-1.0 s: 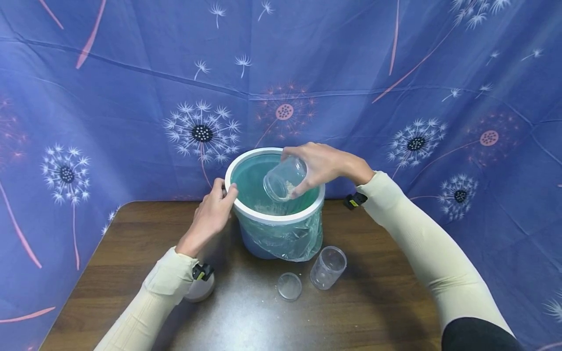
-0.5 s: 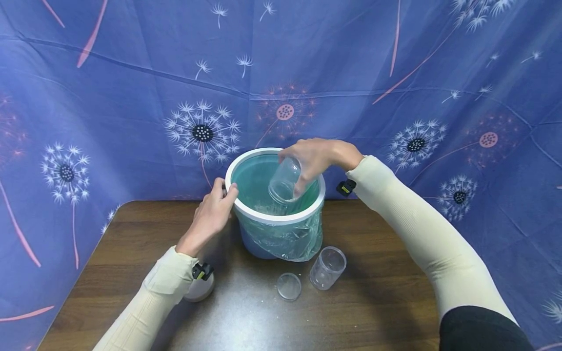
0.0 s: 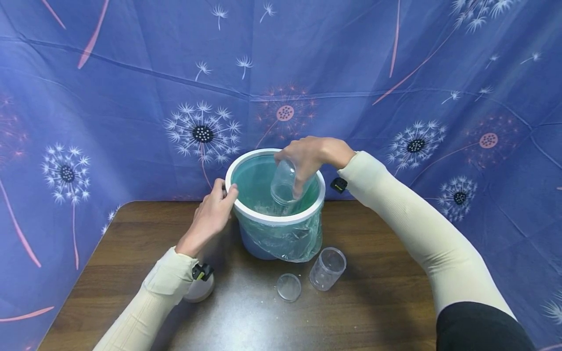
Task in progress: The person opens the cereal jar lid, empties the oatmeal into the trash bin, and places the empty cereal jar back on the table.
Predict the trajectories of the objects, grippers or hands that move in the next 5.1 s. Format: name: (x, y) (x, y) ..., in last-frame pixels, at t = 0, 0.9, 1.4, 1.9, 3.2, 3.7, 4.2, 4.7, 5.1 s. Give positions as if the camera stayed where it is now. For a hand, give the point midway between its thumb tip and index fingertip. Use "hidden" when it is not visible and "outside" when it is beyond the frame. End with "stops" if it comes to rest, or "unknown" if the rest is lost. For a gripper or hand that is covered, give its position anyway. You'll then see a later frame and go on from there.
large clear plastic cereal jar: (285, 181) (282, 175) (282, 153) (281, 177) (286, 176) (291, 173) (304, 155) (307, 163) (312, 188)
right hand: (290, 182) (286, 175) (285, 149) (284, 178) (289, 176) (298, 172) (310, 148) (316, 154) (314, 182)

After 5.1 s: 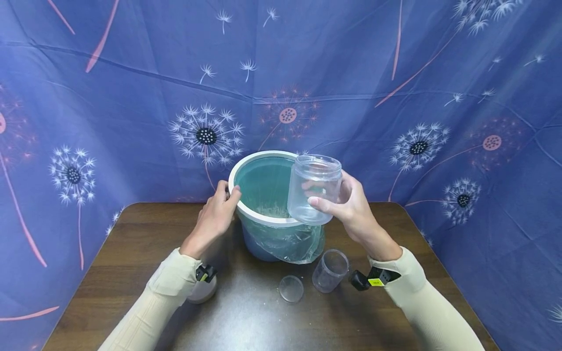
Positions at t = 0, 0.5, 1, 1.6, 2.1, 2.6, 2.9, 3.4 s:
large clear plastic cereal jar: (314, 189) (306, 228) (281, 261) (268, 277) (257, 285) (252, 287) stops
right hand: (317, 184) (307, 224) (281, 261) (267, 277) (256, 285) (251, 285) stops

